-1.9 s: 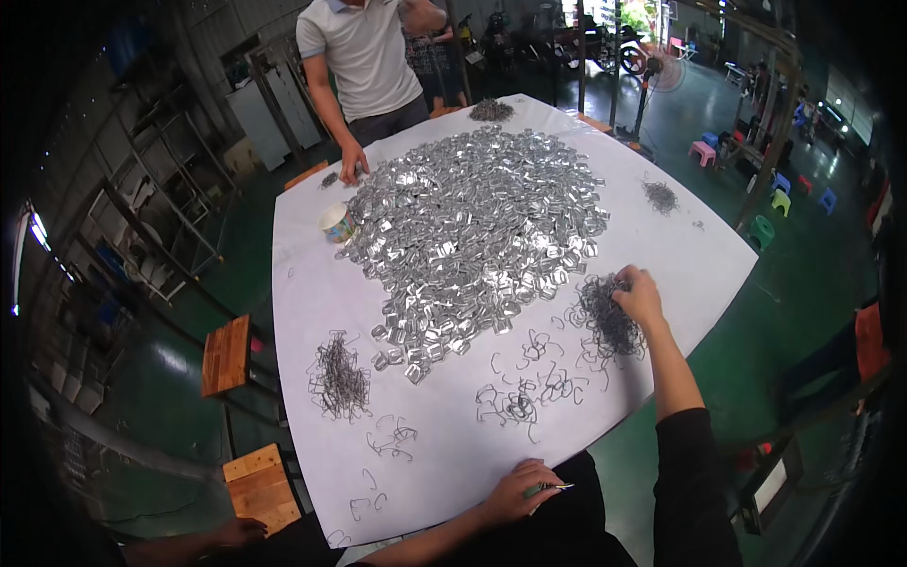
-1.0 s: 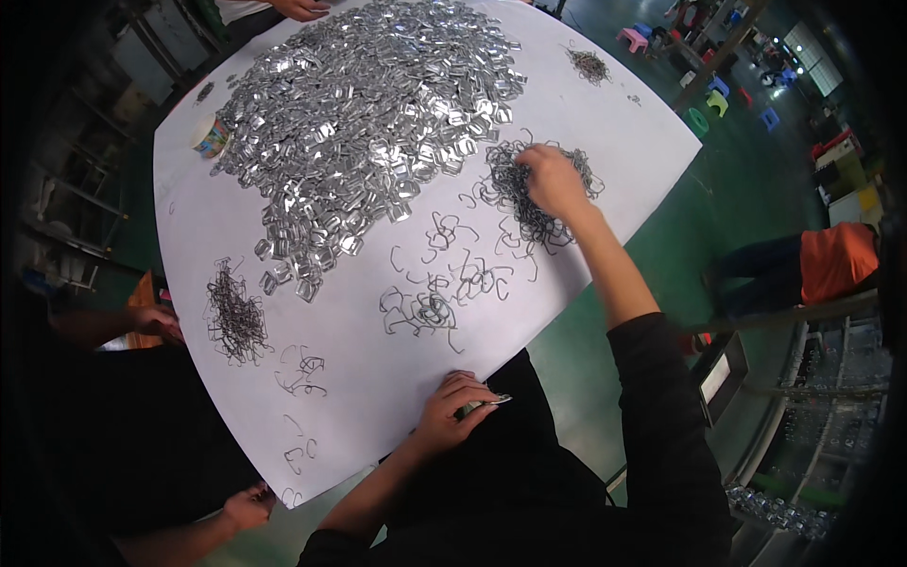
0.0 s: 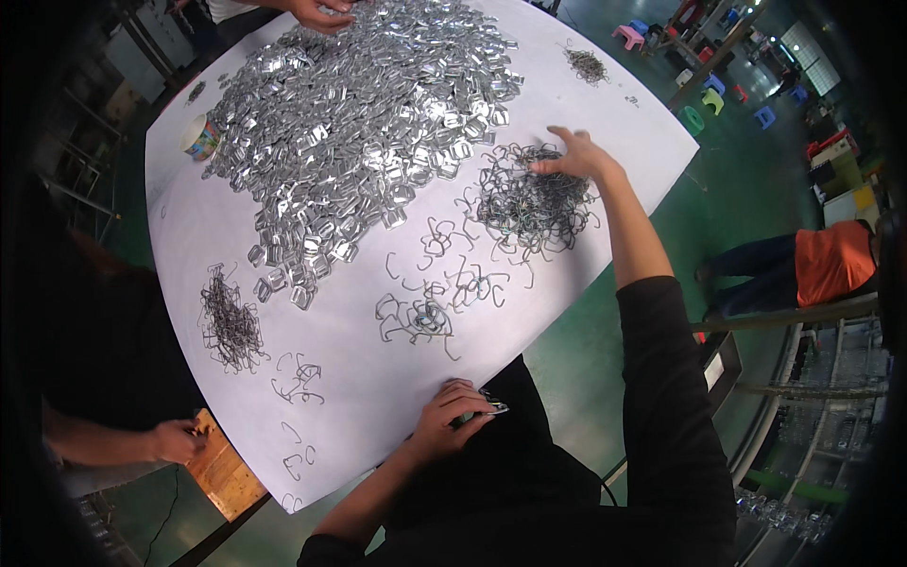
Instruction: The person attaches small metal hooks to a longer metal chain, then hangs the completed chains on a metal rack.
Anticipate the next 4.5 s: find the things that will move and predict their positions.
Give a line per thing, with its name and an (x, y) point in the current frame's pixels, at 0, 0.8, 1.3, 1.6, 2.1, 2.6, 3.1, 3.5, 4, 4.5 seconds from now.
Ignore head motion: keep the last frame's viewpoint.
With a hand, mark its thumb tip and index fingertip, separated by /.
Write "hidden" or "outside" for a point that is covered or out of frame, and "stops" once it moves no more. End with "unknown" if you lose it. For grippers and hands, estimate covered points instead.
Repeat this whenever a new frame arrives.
tangled bunch of wire hooks: hidden (567, 154) (595, 108) (587, 156) (628, 34) outside outside hidden hidden hidden
right hand: (532, 172)/(550, 133) (560, 144)/(556, 133) (591, 102)/(584, 84) (580, 148)/(575, 134) (611, 13)/(605, 6) outside outside outside outside (487, 201)/(485, 185)

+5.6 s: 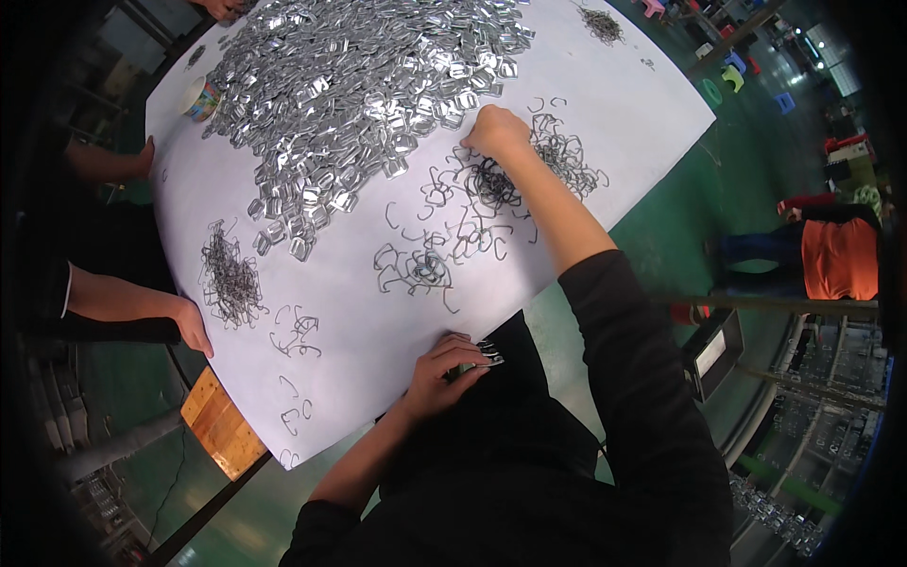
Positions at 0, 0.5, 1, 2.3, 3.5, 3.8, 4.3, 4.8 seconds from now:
chain of silver buckles and hooks: (488, 356) (490, 356) (495, 357) (485, 369) (488, 365) (481, 364) (481, 372) (472, 371)
small wire hook: hidden (505, 169) (504, 365) (497, 364) hidden hidden hidden hidden
small wire hook: hidden hidden hidden hidden hidden (447, 252) (487, 363) (500, 370)
silver metal buckle: hidden hidden hidden (468, 343) (488, 365) (481, 364) (480, 371) hidden
left hand: (485, 371)/(484, 360) (486, 362)/(487, 354) (482, 366)/(484, 352) (473, 357)/(476, 328) (482, 381)/(491, 360) (473, 378)/(481, 359) (474, 383)/(481, 362) (307, 231)/(296, 220)
right hand: (464, 145)/(480, 133) (504, 167)/(502, 169) (516, 367)/(527, 349) (506, 369)/(519, 368) (418, 224)/(425, 215) (447, 262)/(455, 260) (497, 369)/(513, 353) (510, 376)/(531, 365)

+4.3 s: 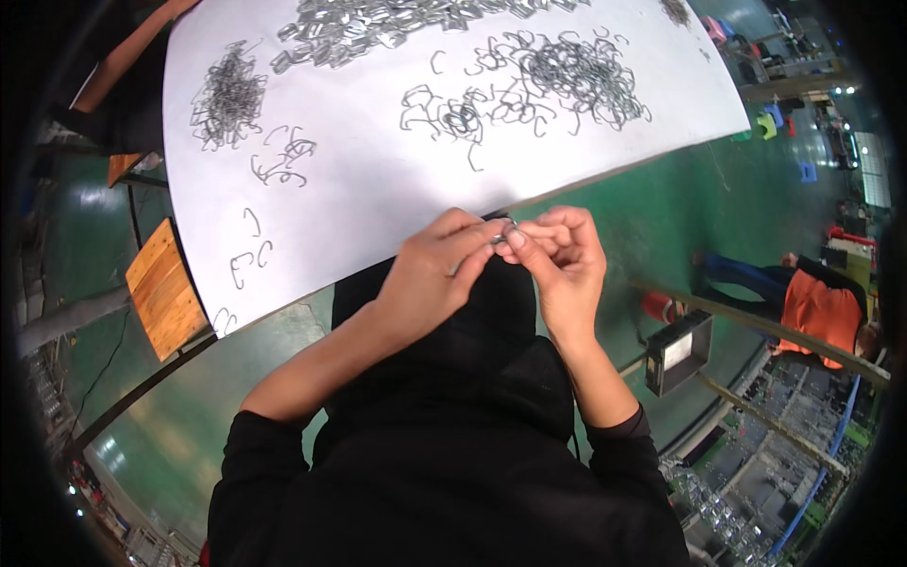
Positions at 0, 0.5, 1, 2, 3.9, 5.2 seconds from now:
chain of silver buckles and hooks: (499, 237) (489, 233) (494, 226) (489, 233) (484, 237) (474, 239)
small wire hook: hidden hidden hidden (416, 101) (509, 245) hidden
silver metal buckle: hidden (326, 57) (432, 175) (489, 233) hidden hidden
silver metal buckle: hidden hidden hidden hidden (384, 122) (477, 238)
left hand: (485, 251)/(503, 224) (335, 65)/(326, 52) (437, 155)/(429, 166) (483, 249)/(495, 218) (390, 112)/(385, 115) (465, 248)/(476, 227)
right hand: (521, 236)/(542, 222) (533, 250)/(561, 240) (516, 238)/(535, 225) (426, 100)/(430, 96) (516, 254)/(539, 256) (469, 104)/(467, 94)

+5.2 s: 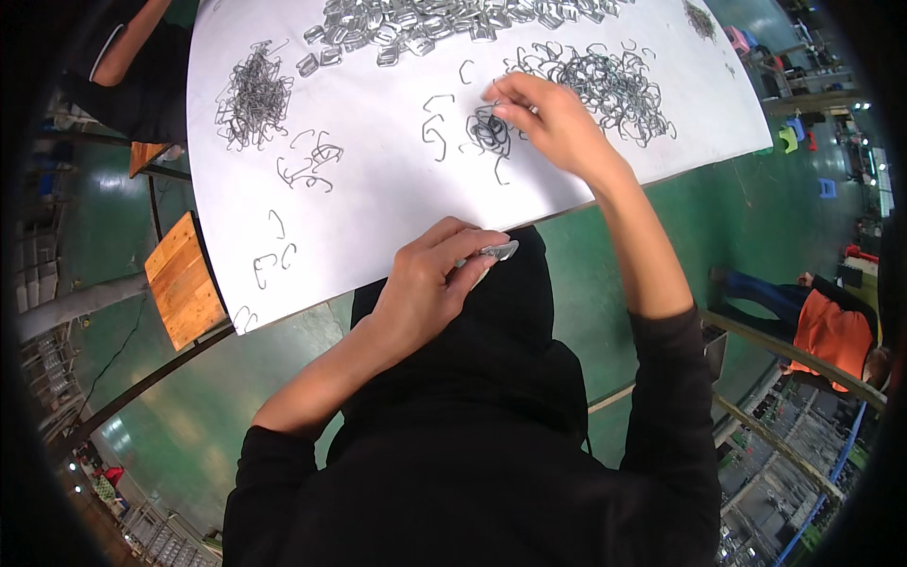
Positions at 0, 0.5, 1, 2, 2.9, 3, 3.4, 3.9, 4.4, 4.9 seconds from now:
chain of silver buckles and hooks: (496, 252) (517, 245) (510, 242) (511, 246) (499, 243) (498, 239) (510, 234) (514, 241) (519, 246) (536, 234)
small wire hook: (496, 94) (530, 240) (545, 252) (517, 246) hidden hidden hidden hidden hidden hidden
small wire hook: hidden hidden hidden hidden (483, 122) (502, 136) (530, 235) (552, 256) (549, 265) (539, 240)
silver metal buckle: (499, 251) (522, 240) hidden hidden hidden hidden hidden hidden hidden hidden
silver metal buckle: hidden hidden (384, 52) (519, 228) (503, 240) (501, 238) (511, 231) (526, 243) hidden hidden
left hand: (487, 260)/(498, 240) (499, 259)/(521, 231) (396, 70)/(390, 53) (502, 240)/(505, 228) (488, 255)/(491, 242) (486, 253)/(490, 239) (491, 247)/(495, 228) (475, 229)/(475, 194) (312, 66)/(306, 64) (529, 229)/(534, 216)
right hand: (495, 115)/(493, 105) (541, 246)/(537, 243) (545, 264)/(546, 258) (515, 258)/(522, 249) (478, 123)/(482, 134) (506, 137)/(504, 148) (547, 235)/(558, 218) (562, 257)/(581, 252) (560, 268)/(588, 263) (549, 250)/(572, 251)

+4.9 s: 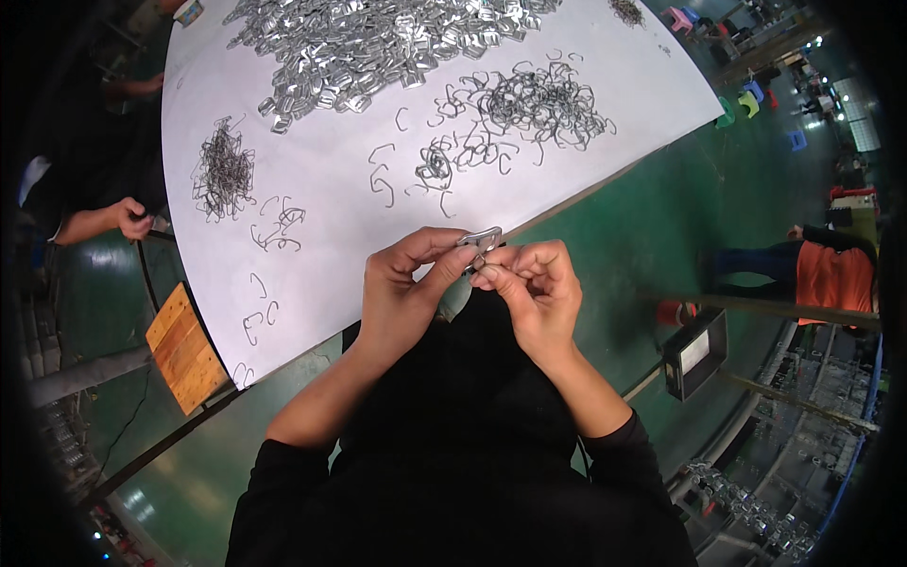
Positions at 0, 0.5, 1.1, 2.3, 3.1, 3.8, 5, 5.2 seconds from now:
chain of silver buckles and hooks: (478, 257) (471, 267) (474, 295) (450, 281) (457, 281) (451, 287) (476, 272) (468, 268)
silver metal buckle: (482, 240) (480, 272) (479, 297) hidden (452, 294) (453, 294) (476, 272) (468, 268)
left hand: (468, 253)/(472, 241) (471, 288)/(470, 270) (470, 311)/(471, 295) (436, 296)/(438, 287) (444, 306)/(447, 293) (443, 305)/(449, 292) (465, 285)/(469, 272) (457, 282)/(462, 271)
right hand: (494, 268)/(515, 265) (510, 231)/(514, 222) (471, 174)/(465, 165) (499, 145)/(490, 130) (494, 142)/(495, 124) (542, 108)/(521, 93) (537, 137)/(537, 134) (527, 171)/(526, 173)

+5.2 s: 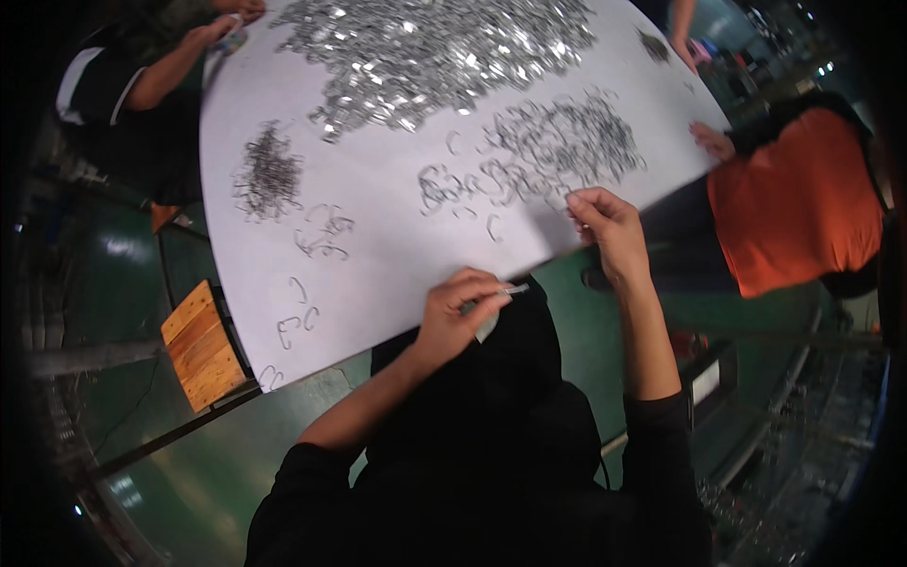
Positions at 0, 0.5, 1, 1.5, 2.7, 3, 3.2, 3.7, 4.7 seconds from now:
chain of silver buckles and hooks: (512, 289) (518, 294) (509, 301) (518, 292) (525, 288) (518, 290) (518, 296) (519, 302) (544, 286)
small wire hook: (572, 203) (529, 298) (545, 303) (535, 299) hidden hidden hidden hidden hidden
small wire hook: hidden hidden hidden hidden hidden hidden hidden (576, 144) (575, 261)
silver metal buckle: hidden hidden hidden (358, 149) (528, 295) (518, 298) (518, 304) (520, 309) (544, 286)
left hand: (500, 301)/(506, 292) (503, 306)/(503, 291) (357, 150)/(348, 140) (360, 156)/(360, 141) (517, 302)/(516, 292) (508, 307)/(508, 296) (507, 311)/(508, 299) (504, 315)/(507, 302) (534, 296)/(533, 285)
right hand: (572, 202)/(569, 203) (538, 299)/(535, 300) (550, 313)/(550, 310) (536, 305)/(537, 303) (574, 245)/(582, 232) (512, 197)/(523, 169) (519, 200)/(522, 179) (582, 153)/(580, 146) (586, 268)/(601, 244)

